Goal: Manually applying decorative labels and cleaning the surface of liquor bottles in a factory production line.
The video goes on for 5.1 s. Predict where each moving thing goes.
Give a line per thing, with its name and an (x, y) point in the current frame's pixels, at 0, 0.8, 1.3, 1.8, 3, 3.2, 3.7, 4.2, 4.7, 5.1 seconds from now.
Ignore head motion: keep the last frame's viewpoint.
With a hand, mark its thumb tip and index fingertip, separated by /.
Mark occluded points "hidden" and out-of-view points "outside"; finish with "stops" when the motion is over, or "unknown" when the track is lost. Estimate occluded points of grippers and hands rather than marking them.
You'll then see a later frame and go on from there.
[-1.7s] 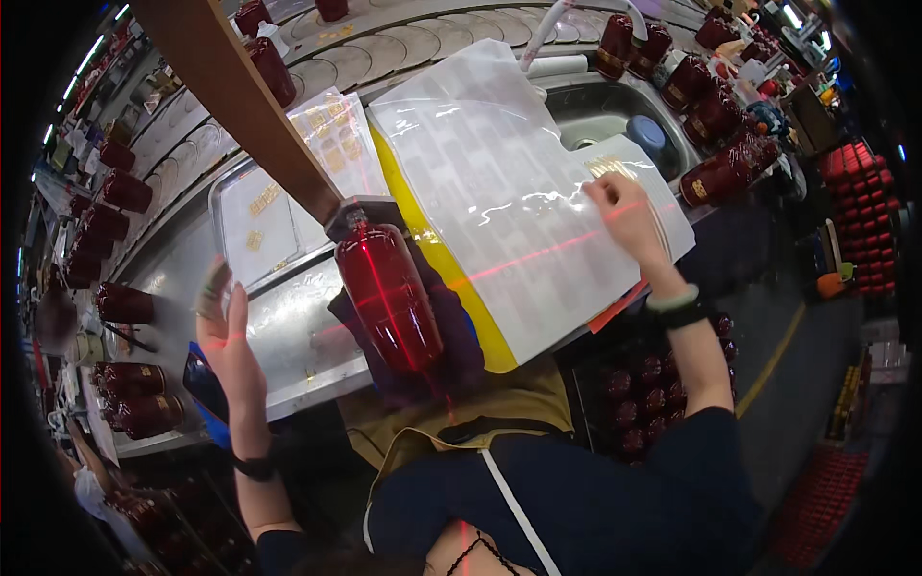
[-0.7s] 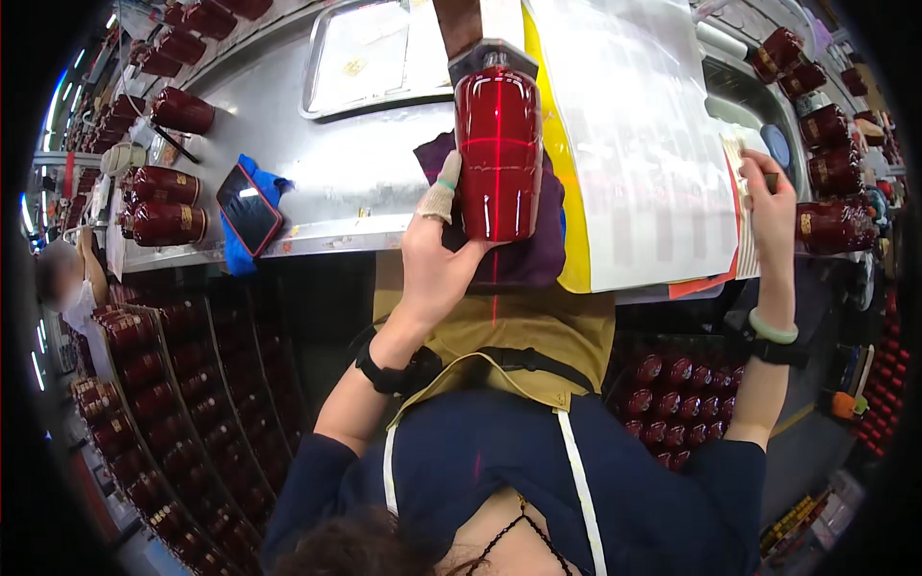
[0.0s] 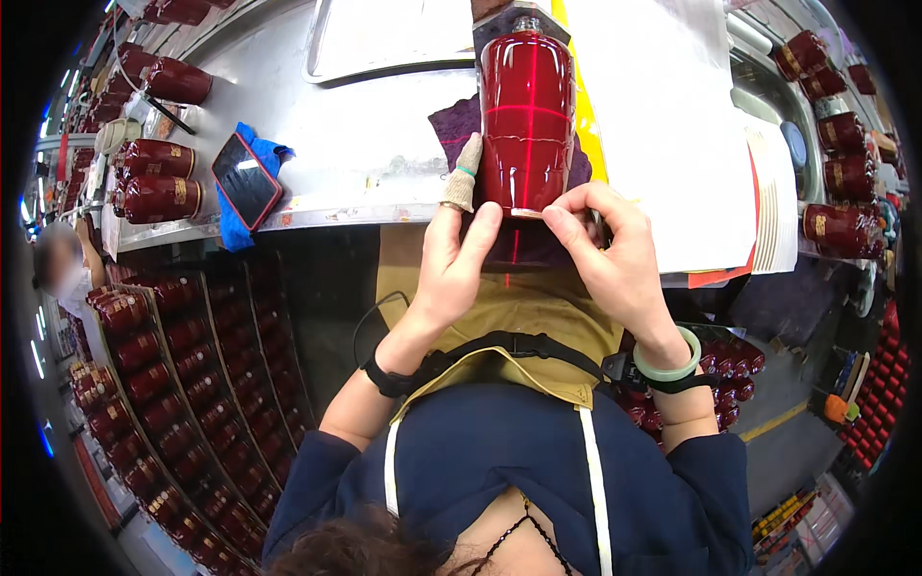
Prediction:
thin gold strip decal: (527, 213) (530, 214) (530, 214) (525, 214) (535, 214) (540, 215) (536, 213) (540, 215) (553, 212) (540, 216)
dark green squeegee card: hidden (603, 227) (602, 227) (599, 228) (618, 226) stops
left hand: (500, 213)/(474, 142) (507, 204)/(475, 142) (506, 205)/(474, 142) (489, 204)/(469, 146) (497, 209)/(493, 196) (501, 212)/(495, 194) (505, 208)/(499, 194) (502, 211)/(503, 202) (527, 217)/(521, 198) (503, 210)/(502, 196)
right hand: (548, 215)/(557, 219) (554, 211)/(568, 216) (551, 211)/(566, 215) (549, 210)/(569, 218) (570, 214)/(584, 217) stops

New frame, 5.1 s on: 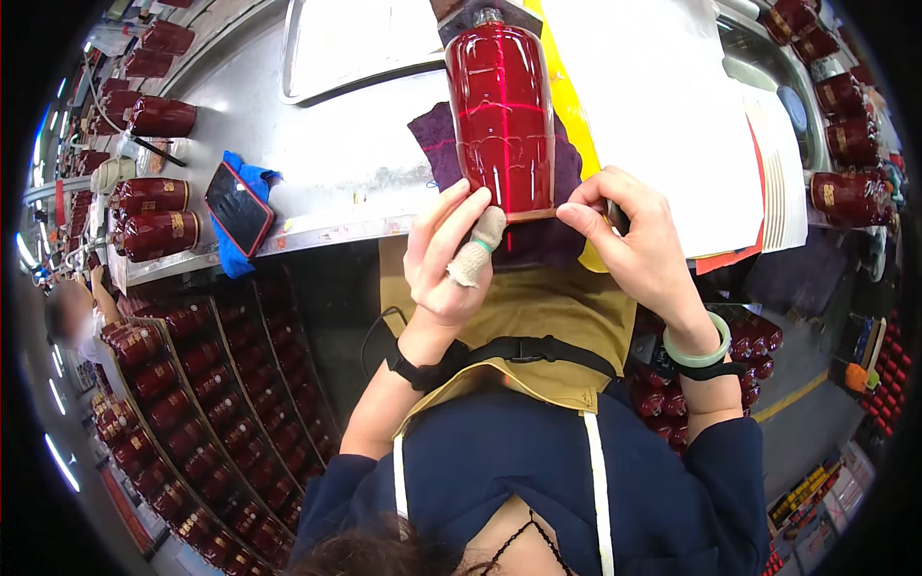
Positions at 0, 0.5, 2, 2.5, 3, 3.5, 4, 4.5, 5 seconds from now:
left hand: (492, 213)/(487, 201) (500, 209)/(494, 201) (491, 210)/(477, 190) (504, 217)/(496, 198) (493, 210)/(482, 191) (504, 217)/(493, 193) (490, 207)/(479, 189) (502, 214)/(493, 194) (507, 212)/(514, 199)

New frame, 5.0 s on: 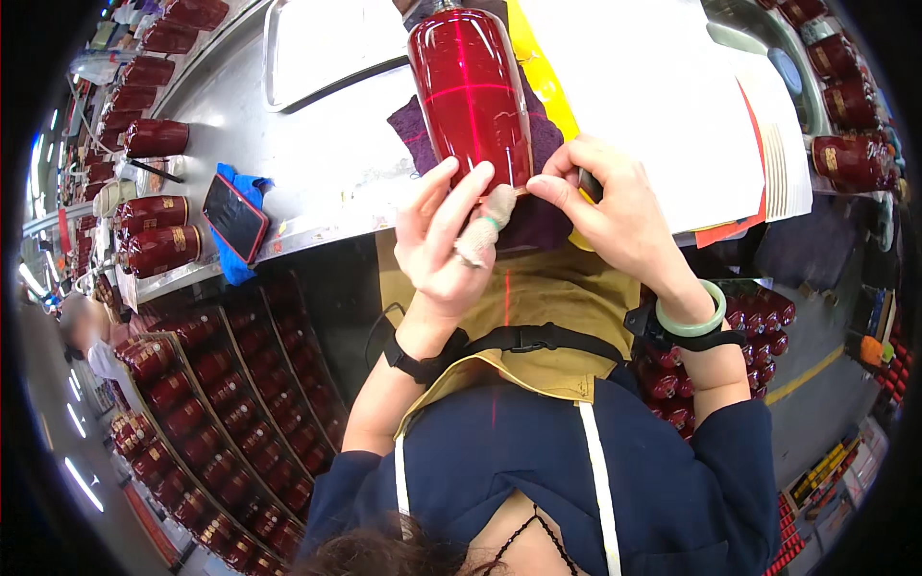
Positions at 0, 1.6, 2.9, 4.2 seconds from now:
thin gold strip decal: (520, 190) (498, 202) (536, 204) (497, 195)
dark green squeegee card: (589, 184) (533, 224) (550, 199) (568, 186)
left hand: (492, 196)/(495, 182) (477, 197)/(468, 138) (449, 188)/(455, 138) (462, 190)/(418, 126)
right hand: (535, 184)/(555, 181) (531, 187)/(530, 172) (528, 183)/(534, 179) (538, 176)/(540, 169)

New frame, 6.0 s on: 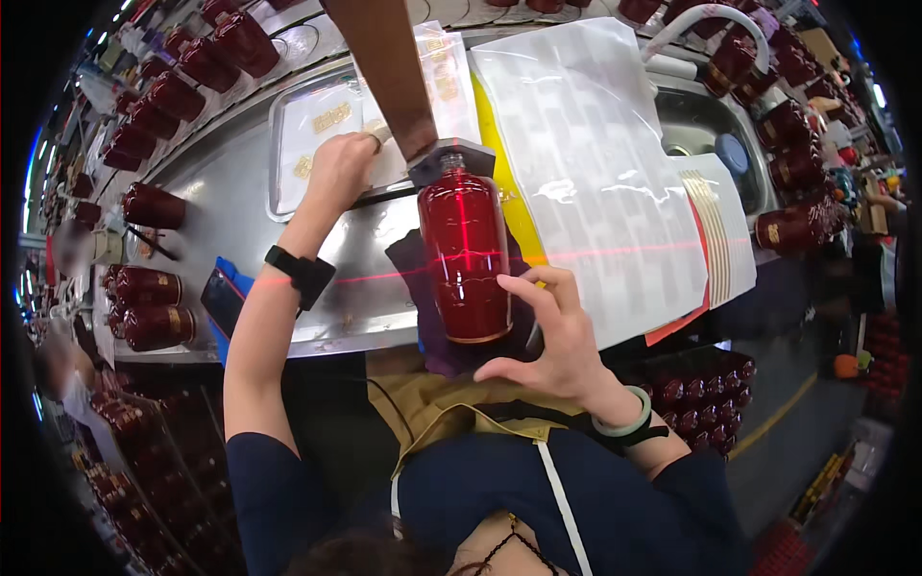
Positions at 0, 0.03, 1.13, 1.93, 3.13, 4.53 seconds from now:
dark green squeegee card: (534, 334) (531, 338) (522, 187) (527, 191) (542, 234) (458, 208)
left hand: (373, 154)/(365, 158) (372, 154)/(363, 158) (487, 259)/(446, 207) (486, 266)/(441, 209) (452, 232)/(431, 196) (487, 242)/(440, 195)
right hand: (482, 367)/(509, 275) (477, 370)/(505, 272) (467, 195)/(475, 177) (465, 196)/(480, 176) (488, 234)/(506, 184) (491, 181)/(454, 165)

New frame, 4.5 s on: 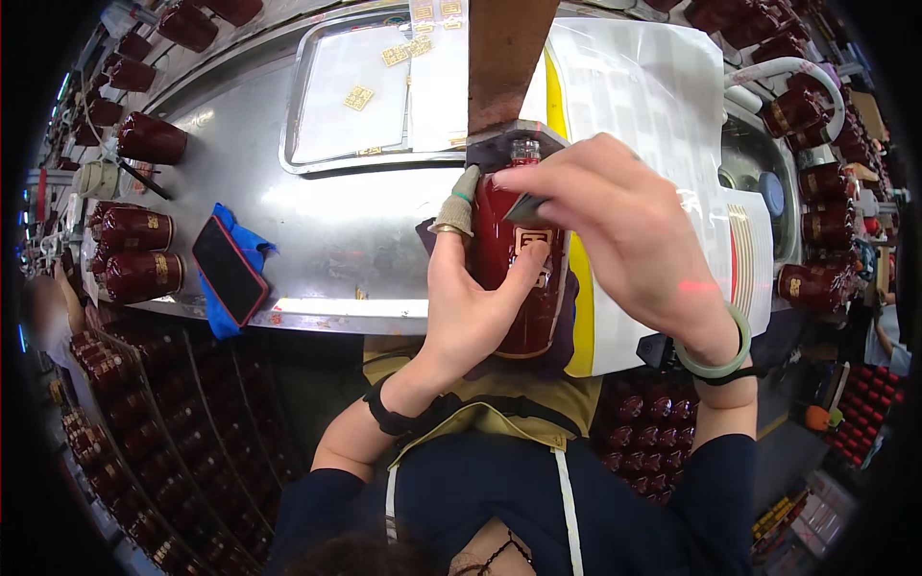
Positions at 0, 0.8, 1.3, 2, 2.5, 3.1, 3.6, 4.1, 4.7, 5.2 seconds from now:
dark green squeegee card: (527, 210) (583, 178) (508, 325) (495, 367) (618, 235) (607, 199) (581, 196) (600, 148) (502, 227) (696, 273)
left hand: (538, 246)/(488, 178) (544, 273)/(485, 185) (446, 239)/(442, 187) (455, 242)/(460, 196) (544, 323)/(538, 224) (513, 198)/(506, 160) (513, 179)/(509, 154) (456, 166)/(491, 160) (369, 214)/(421, 183) (527, 377)/(539, 269)
right hand: (569, 185)/(534, 159) (592, 182)/(579, 144) (551, 340)/(536, 321) (536, 364)/(527, 359) (630, 215)/(629, 196) (623, 194)/(612, 155) (541, 184)/(553, 169) (622, 142)/(603, 93) (541, 263)/(515, 253) (649, 268)/(678, 260)

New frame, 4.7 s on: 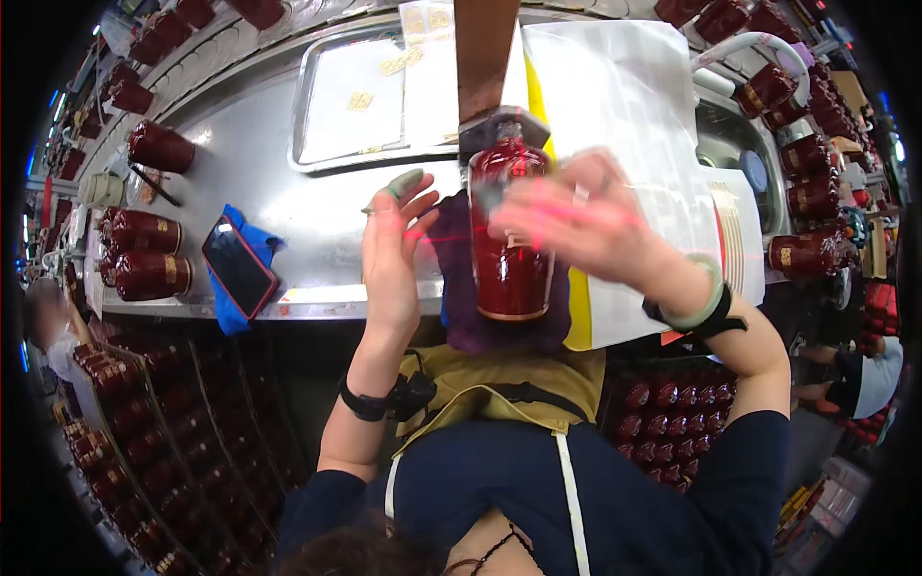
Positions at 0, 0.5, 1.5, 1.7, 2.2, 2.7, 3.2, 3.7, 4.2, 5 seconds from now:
dark green squeegee card: (491, 197) (678, 238) (602, 323) (602, 321) (601, 323) (588, 316) (625, 231) (651, 153) (717, 78) hidden
translucent white cover sheet: (622, 151) (622, 151) (622, 151) (622, 151) (650, 245) (653, 276) (638, 239) (640, 104) (639, 31) (788, 382)
left hand: (373, 196)/(419, 174) (525, 335)/(529, 240) (435, 324)/(416, 204) unknown
right hand: (529, 229)/(504, 218) (632, 236)/(660, 229) (591, 326)/(602, 315) (591, 324)/(601, 315) (587, 322)/(603, 317) (592, 322)/(602, 309) (638, 256)/(641, 226) (632, 156)/(637, 127) (718, 77)/(709, 62) (777, 440)/(786, 437)

